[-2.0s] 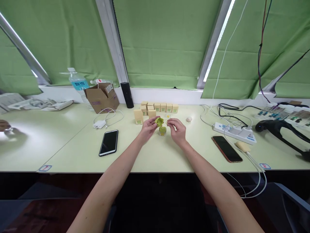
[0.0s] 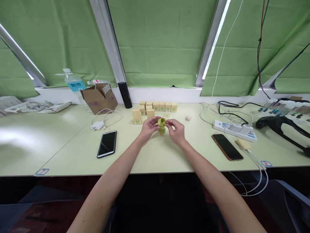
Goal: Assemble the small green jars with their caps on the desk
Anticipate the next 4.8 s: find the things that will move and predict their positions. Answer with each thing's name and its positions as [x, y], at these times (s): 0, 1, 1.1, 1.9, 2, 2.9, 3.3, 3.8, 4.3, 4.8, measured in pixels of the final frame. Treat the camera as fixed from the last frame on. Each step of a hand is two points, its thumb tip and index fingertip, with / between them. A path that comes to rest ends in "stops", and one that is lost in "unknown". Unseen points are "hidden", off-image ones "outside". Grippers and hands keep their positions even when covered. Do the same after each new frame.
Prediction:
thin white stick: [167, 123] [168, 127] [168, 127] [167, 127] [159, 125] [156, 125] [156, 125] [156, 124] hidden hidden
left hand: [162, 127]/[161, 118] [164, 131]/[164, 122] [164, 131]/[165, 122] [164, 131]/[164, 122] [163, 129]/[162, 120] [162, 123]/[160, 126] [162, 123]/[159, 125] [160, 122]/[160, 120] [159, 123]/[163, 126] [159, 124]/[164, 124]
right hand: [166, 123]/[164, 123] [167, 124]/[163, 126] [167, 124]/[163, 127] [166, 125]/[163, 126] [168, 126]/[163, 123] [164, 127]/[163, 121] [163, 127]/[163, 120] [165, 126]/[163, 118] [162, 129]/[160, 126] [162, 129]/[158, 126]

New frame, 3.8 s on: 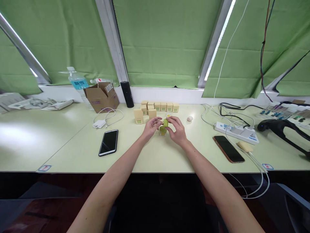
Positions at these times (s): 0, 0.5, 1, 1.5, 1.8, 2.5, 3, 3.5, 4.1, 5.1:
green jar cap: [166, 122] [163, 124] [163, 124] [163, 124] [161, 120] [158, 119] [159, 119] [159, 119] [161, 121] [162, 121]
crumpled white tissue: [190, 118] [190, 118] [190, 118] [190, 118] [190, 118] [190, 118] [193, 116] [169, 117] [165, 122] [166, 123]
left hand: [162, 122]/[162, 120] [161, 123]/[165, 126] [161, 124]/[166, 124] [161, 124]/[165, 125] [158, 120]/[161, 120] [156, 119]/[159, 119] [157, 119]/[160, 119] [158, 119]/[160, 117] [162, 120]/[162, 118] [162, 122]/[164, 117]
right hand: [167, 126]/[165, 118] [164, 129]/[161, 126] [164, 129]/[159, 126] [163, 129]/[160, 128] [165, 128]/[164, 122] [184, 122]/[184, 121] [185, 119]/[185, 113] [166, 118]/[172, 112] [165, 123]/[163, 123] [165, 123]/[163, 123]

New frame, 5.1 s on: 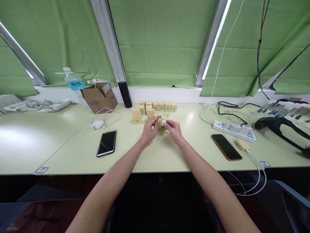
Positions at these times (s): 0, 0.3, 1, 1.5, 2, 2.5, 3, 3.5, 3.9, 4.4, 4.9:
left hand: [160, 121]/[162, 117] [159, 121]/[160, 117] [163, 127]/[162, 117] [163, 126]/[162, 116] [160, 124]/[162, 116] [161, 125]/[163, 117] [162, 125]/[163, 118] [160, 123]/[160, 116] [162, 125]/[163, 118] stops

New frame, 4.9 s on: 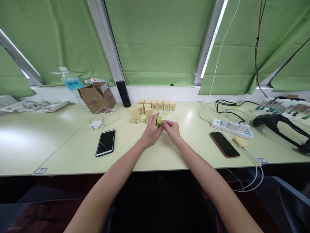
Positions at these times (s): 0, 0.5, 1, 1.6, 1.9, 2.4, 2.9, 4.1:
green jar cap: [159, 120] [157, 121] [157, 122] [156, 122] [156, 122] [156, 118] [150, 116] [152, 117]
crumpled white tissue: [162, 122] [160, 123] [160, 122] [159, 123] [159, 123] [159, 119] [154, 117] [157, 118]
left hand: [161, 125]/[160, 114] [162, 122]/[162, 120] [162, 123]/[162, 119] [162, 125]/[161, 123] [162, 124]/[162, 124] [156, 122]/[160, 116] [153, 120]/[152, 112] [156, 121]/[154, 113]
right hand: [161, 120]/[159, 123] [161, 127]/[158, 121] [162, 126]/[158, 121] [161, 127]/[157, 119] [161, 127]/[157, 119] [162, 124]/[165, 115] [166, 118]/[164, 117] [166, 119]/[170, 117]

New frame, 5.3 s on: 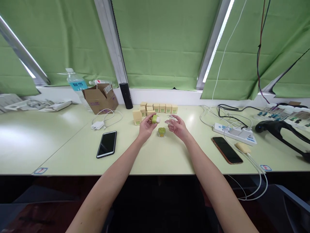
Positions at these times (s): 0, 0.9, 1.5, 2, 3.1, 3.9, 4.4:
green jar cap: [155, 118] [162, 124] [170, 118] [173, 124] stops
small clear jar: [171, 120] [164, 125] [170, 121] [173, 127] stops
small tan cardboard box: [151, 113] [151, 113] [151, 113] [151, 113] hidden [155, 121] [155, 120]
left hand: [159, 124]/[156, 114] [165, 131]/[164, 120] [153, 122]/[151, 117] [150, 125]/[149, 120] unknown
right hand: [171, 120]/[171, 117] [167, 122]/[167, 125] [171, 119]/[172, 115] [172, 128]/[174, 124] [180, 129]/[181, 121] [180, 129]/[180, 120] [174, 129]/[175, 120]

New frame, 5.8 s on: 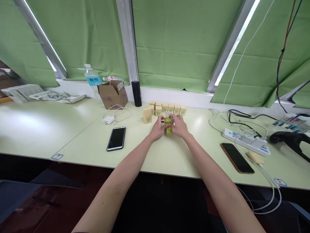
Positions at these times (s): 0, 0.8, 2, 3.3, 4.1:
left hand: [167, 126]/[165, 120] [166, 126]/[165, 120] [166, 126]/[166, 123] [167, 126]/[162, 118] [160, 127]/[163, 127]

